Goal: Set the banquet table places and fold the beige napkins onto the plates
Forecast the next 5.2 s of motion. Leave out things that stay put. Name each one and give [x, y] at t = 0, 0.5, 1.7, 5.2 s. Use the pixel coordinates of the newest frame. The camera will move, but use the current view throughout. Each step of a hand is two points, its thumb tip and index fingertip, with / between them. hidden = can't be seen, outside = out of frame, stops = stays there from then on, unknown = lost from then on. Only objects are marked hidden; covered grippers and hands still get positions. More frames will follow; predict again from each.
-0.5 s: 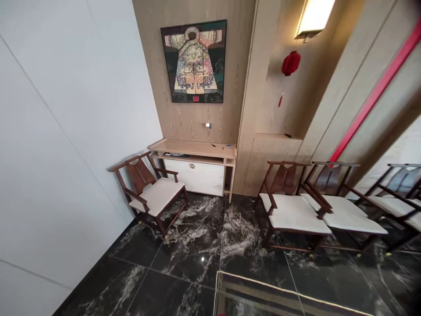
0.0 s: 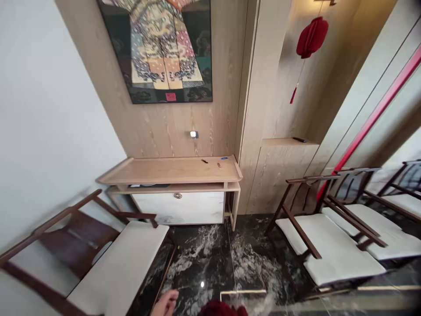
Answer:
red lighter: [218, 164] [218, 164] [227, 160] [215, 154]
blue lighter: [224, 158] [224, 158] [229, 157] [216, 153]
left hand: [175, 300]/[177, 297] [182, 192]/[183, 192] [226, 163]/[228, 162] unknown

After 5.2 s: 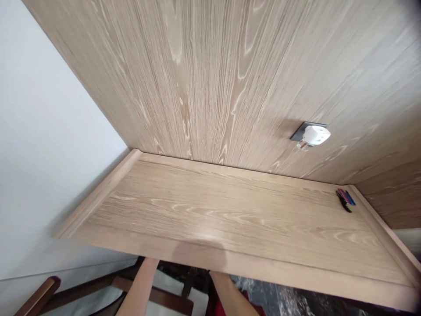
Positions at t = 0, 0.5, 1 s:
gray placemat: hidden [168, 259] [167, 277]

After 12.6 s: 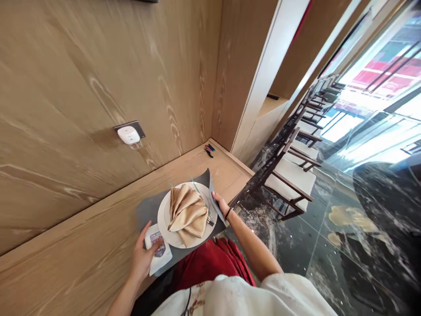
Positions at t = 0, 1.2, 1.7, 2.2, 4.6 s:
fan-folded beige napkin: [188, 213] outside hidden hidden hidden
white dinner plate: [187, 215] outside hidden hidden hidden
gray placemat: [184, 220] outside hidden hidden hidden
teal-handled cutlery: [204, 205] outside hidden hidden hidden

